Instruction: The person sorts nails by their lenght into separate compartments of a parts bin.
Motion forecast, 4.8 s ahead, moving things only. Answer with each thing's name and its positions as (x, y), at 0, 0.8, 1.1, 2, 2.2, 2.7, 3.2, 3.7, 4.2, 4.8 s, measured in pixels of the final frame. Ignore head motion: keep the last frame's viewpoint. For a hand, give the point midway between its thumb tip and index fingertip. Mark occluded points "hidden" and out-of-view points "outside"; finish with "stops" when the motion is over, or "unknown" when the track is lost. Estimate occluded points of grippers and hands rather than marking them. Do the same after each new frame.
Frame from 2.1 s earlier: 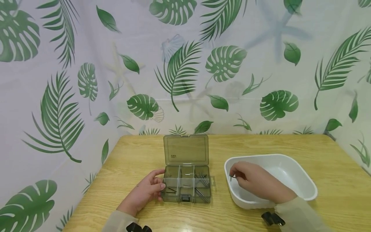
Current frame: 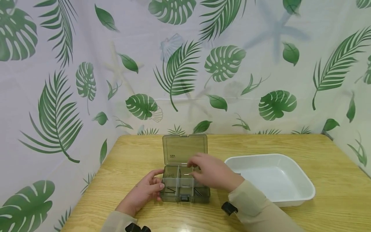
short thin metal nail: hidden (234, 173) (234, 173) (239, 184) (240, 185) (242, 178) (226, 171) hidden hidden hidden
right hand: (195, 166) (233, 166) (237, 172) (243, 180) (244, 180) (240, 175) (227, 167) (201, 166) (184, 165) (181, 165)

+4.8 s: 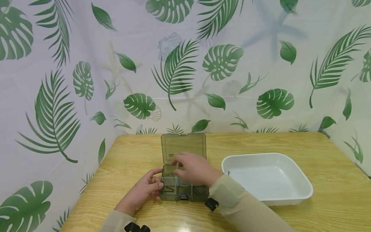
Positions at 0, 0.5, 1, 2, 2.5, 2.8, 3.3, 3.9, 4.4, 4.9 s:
dark metal nail: (228, 174) hidden hidden (228, 176) (235, 183) (236, 187) (232, 170) hidden hidden hidden
right hand: (179, 164) (196, 162) (220, 164) (231, 175) (238, 179) (240, 180) (230, 168) (192, 176) (191, 173) (207, 161)

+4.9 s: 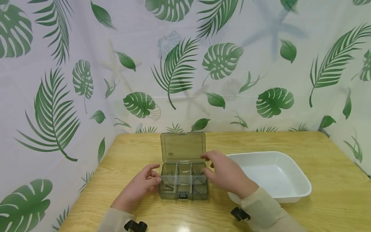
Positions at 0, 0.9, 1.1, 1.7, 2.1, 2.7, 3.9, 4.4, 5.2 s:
left hand: (169, 167) (170, 144) (170, 144) (175, 165) (180, 177) (186, 177) (188, 177) (188, 178) (189, 181)
right hand: (206, 160) (207, 141) (207, 141) (199, 166) (196, 177) (194, 179) stops

